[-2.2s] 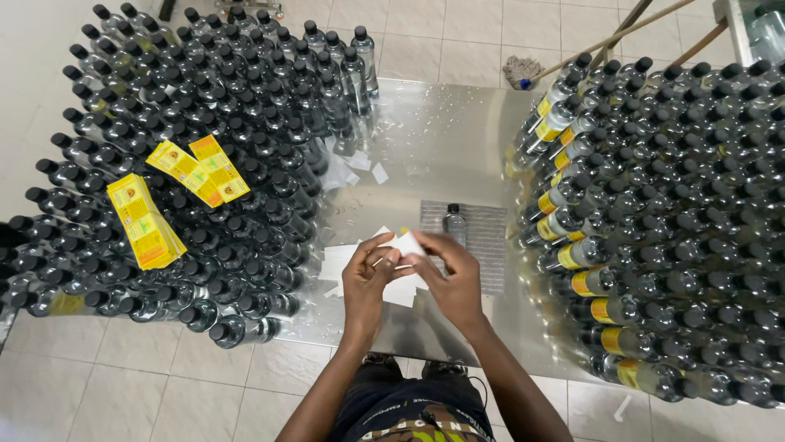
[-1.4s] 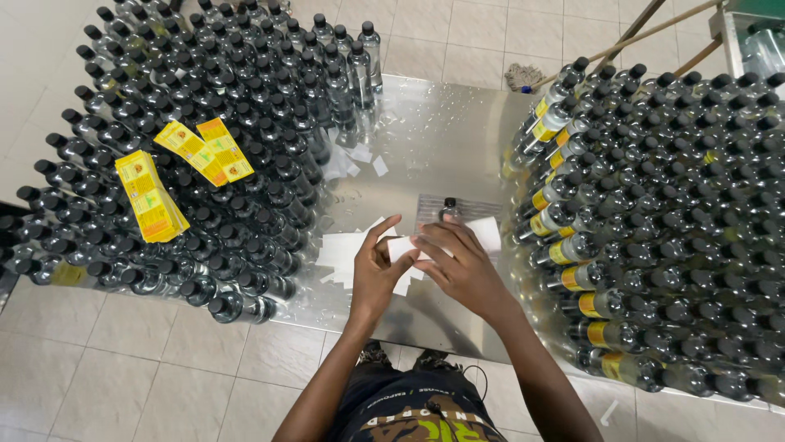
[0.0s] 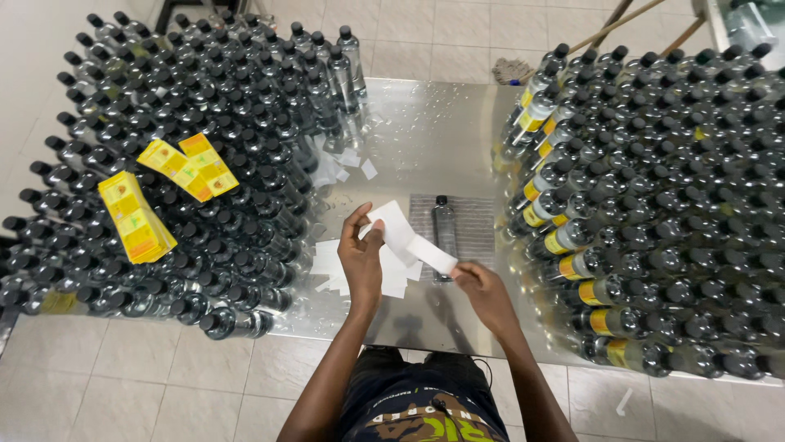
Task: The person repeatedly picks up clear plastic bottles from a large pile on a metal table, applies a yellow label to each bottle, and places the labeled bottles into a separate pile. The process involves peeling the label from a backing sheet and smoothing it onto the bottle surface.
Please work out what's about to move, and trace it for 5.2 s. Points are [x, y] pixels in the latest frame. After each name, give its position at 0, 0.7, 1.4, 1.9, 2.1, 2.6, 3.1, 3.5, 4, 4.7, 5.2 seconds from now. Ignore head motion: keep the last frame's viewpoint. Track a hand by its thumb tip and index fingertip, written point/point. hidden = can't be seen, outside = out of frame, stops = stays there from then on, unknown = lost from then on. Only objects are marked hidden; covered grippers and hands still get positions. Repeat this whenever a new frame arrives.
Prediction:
yellow label: [429, 254] [455, 244] [398, 270] [386, 277] [397, 242] [453, 225] [417, 244] [437, 251] [442, 249] [440, 242] [440, 242]
white backing strip: [407, 242] [447, 250] [386, 260] [369, 263] [343, 253] hidden hidden hidden hidden hidden hidden
left hand: [376, 226]/[369, 209] [415, 236]/[423, 228] [372, 244]/[380, 238] [352, 250]/[360, 246] [321, 250]/[323, 246] [369, 263]/[355, 250] [407, 246]/[406, 241] [426, 249]/[423, 248] [434, 244]/[425, 252] [436, 235]/[424, 243] [437, 234]/[425, 243]
right hand: [457, 273]/[453, 266] [482, 242]/[481, 236] [400, 251]/[395, 244] [383, 254]/[377, 247] [427, 239]/[422, 235] [462, 227]/[458, 218] [433, 246]/[433, 227] [452, 260]/[455, 255] [452, 245]/[459, 247] [449, 239]/[454, 243] [450, 239]/[454, 243]

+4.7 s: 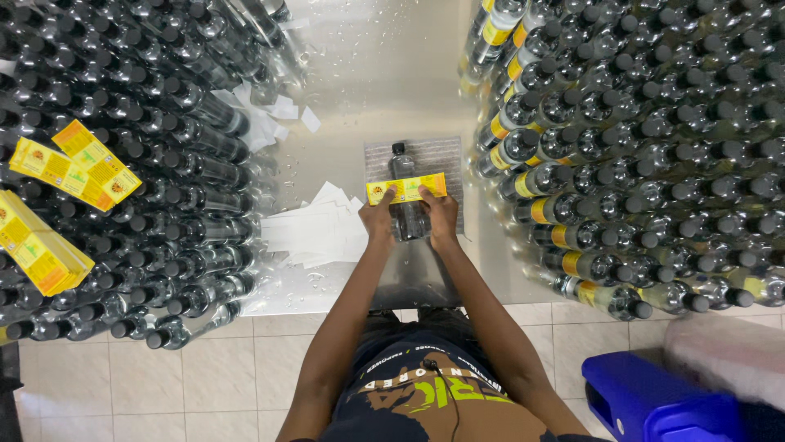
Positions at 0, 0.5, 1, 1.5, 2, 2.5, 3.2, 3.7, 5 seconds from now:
clear plastic bottle with black cap: [406, 192] [406, 192] [406, 192] [406, 190] [371, 265] [384, 275] [375, 220] [399, 230] [431, 211]
yellow label: [406, 189] [406, 189] [405, 191] [406, 190] [389, 273] [391, 291] [384, 227] [396, 225] [422, 218]
left hand: [400, 183]/[390, 191] [401, 181]/[391, 191] [398, 188]/[390, 195] [369, 186]/[362, 171] [364, 208]/[367, 192] [371, 204]/[383, 196] [338, 165]/[342, 149] [316, 141]/[338, 136] [446, 228]/[425, 181]
right hand: [416, 185]/[423, 185] [416, 186]/[423, 186] [412, 188]/[421, 190] [405, 219]/[455, 187] [423, 250]/[399, 202] [383, 239]/[409, 155] [366, 246]/[404, 194] [431, 251]/[386, 269] [436, 218]/[442, 173]

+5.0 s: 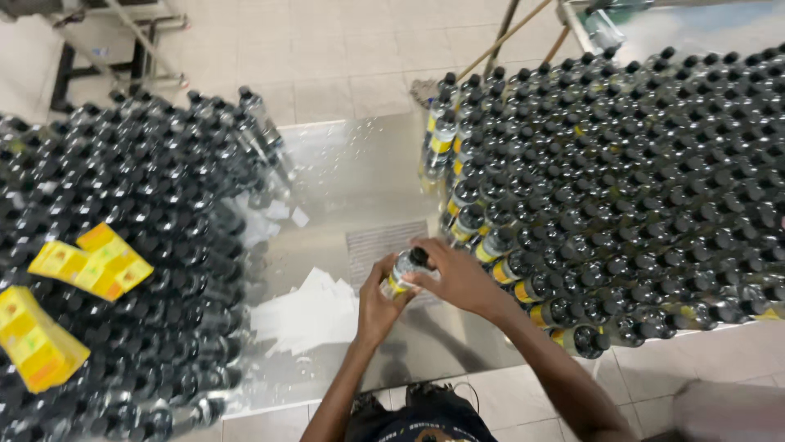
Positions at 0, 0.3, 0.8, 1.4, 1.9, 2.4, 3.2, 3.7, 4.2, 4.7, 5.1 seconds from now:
clear plastic bottle with black cap: [404, 274] [425, 214] [440, 163] hidden hidden hidden hidden hidden hidden hidden hidden
yellow label: [397, 281] [422, 218] [438, 166] hidden hidden hidden hidden hidden hidden hidden hidden
clear plastic bottle with black cap: [184, 419] [184, 419] [184, 419] [184, 419] [184, 419] [184, 419] [184, 419] [184, 419] [178, 423] [257, 424] [378, 305]
yellow label: [116, 255] [116, 255] [116, 255] [116, 255] [116, 255] [116, 255] [116, 255] [116, 255] [115, 260] [167, 232] [433, 268]
white backing strip: hidden hidden hidden hidden hidden hidden hidden hidden hidden [171, 230] [438, 267]
left hand: [419, 290]/[396, 252] [397, 264]/[373, 215] [209, 379]/[200, 358] [222, 295]/[219, 276] outside [66, 342]/[49, 325] [244, 324]/[234, 306] outside [206, 404]/[170, 422] [260, 413]/[251, 403] [385, 309]/[367, 294]
right hand: [408, 275]/[409, 240] [426, 195]/[433, 186] [437, 145]/[455, 140] [229, 339]/[230, 304] [310, 231]/[307, 248] [123, 393]/[102, 351] [261, 377]/[246, 334] [406, 268]/[401, 281] [157, 285]/[143, 272] [223, 225]/[223, 220] [462, 294]/[467, 292]

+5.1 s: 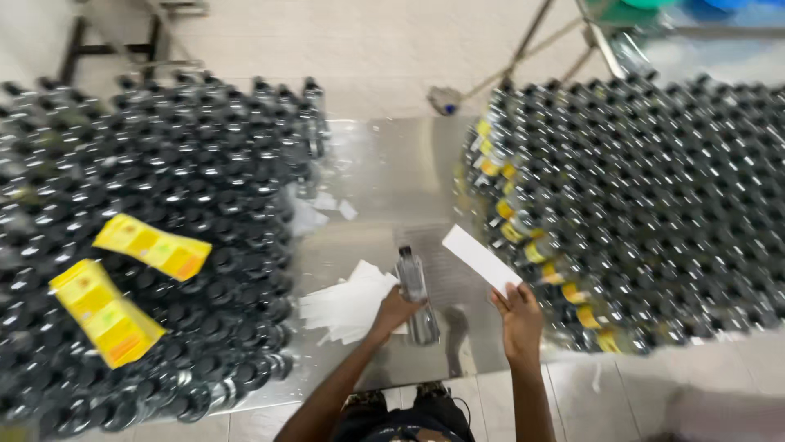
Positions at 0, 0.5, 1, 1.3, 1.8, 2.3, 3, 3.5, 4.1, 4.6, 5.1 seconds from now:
clear plastic bottle with black cap: [417, 296] [424, 261] [435, 259] stops
yellow label: [482, 259] [499, 290] [475, 254] [472, 256] [486, 265] [447, 284] [421, 296] [431, 271] [459, 258] [465, 274] [423, 264]
white backing strip: [482, 259] [492, 292] [464, 256] [460, 257] [470, 266] [438, 283] [397, 284] [420, 277] [442, 275] [447, 278] [349, 291]
left hand: [427, 300]/[403, 285] [439, 269]/[409, 254] [422, 246]/[418, 235] [436, 255]/[427, 249] [462, 272]/[451, 261] [432, 284]/[429, 272] [374, 280]/[372, 267] [410, 276]/[394, 259] [423, 283]/[411, 262] [439, 273]/[441, 261] [317, 297]/[320, 293]
right hand: [508, 285]/[510, 285] [522, 317]/[518, 316] [496, 274]/[493, 271] [492, 276]/[506, 253] [463, 281]/[471, 257] [434, 293]/[438, 270] [441, 299]/[436, 297] [437, 269]/[431, 264] [463, 262]/[456, 261] [451, 270]/[448, 270] [460, 255]/[455, 254]

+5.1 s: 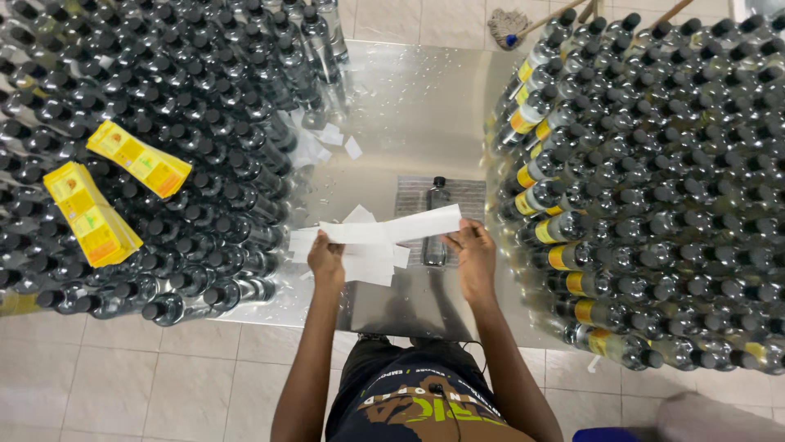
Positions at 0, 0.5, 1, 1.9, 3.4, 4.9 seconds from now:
left hand: [321, 231]/[326, 228] [394, 227]/[416, 235] [401, 228]/[400, 225] [427, 220]/[421, 228] stops
right hand: [463, 223]/[459, 222] [452, 222]/[446, 219] [475, 241]/[473, 231] [448, 220]/[451, 225] stops

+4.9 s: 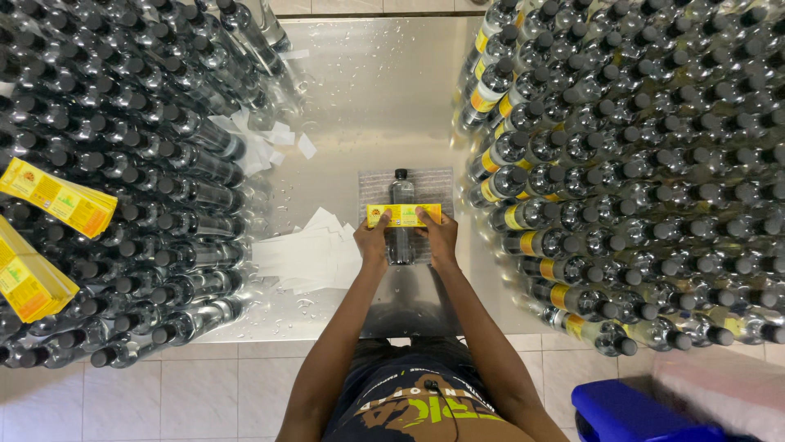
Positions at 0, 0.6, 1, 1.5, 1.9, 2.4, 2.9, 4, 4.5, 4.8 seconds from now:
clear plastic bottle with black cap: [401, 216] [398, 217] [381, 224] [339, 290] [346, 287] [352, 291] [366, 255] [395, 234] [408, 235] [432, 212]
yellow label: [404, 216] [400, 218] [380, 231] [354, 281] [366, 284] [363, 299] [377, 257] [401, 243] [412, 243] [422, 220]
left hand: [395, 210]/[389, 216] [394, 211]/[385, 214] [302, 203]/[317, 174] [326, 217]/[321, 184] [336, 220]/[337, 187] [348, 215]/[355, 187] [353, 195]/[358, 161] [367, 187]/[393, 190] [415, 225]/[393, 186] [450, 231]/[423, 184]
right hand: [414, 207]/[420, 210] [390, 240]/[446, 219] [398, 262]/[424, 207] [399, 255]/[385, 188] [352, 220]/[366, 152] [356, 251]/[395, 187] [371, 269]/[399, 213] [391, 277]/[432, 216] [410, 269]/[439, 207] [431, 211]/[439, 181]

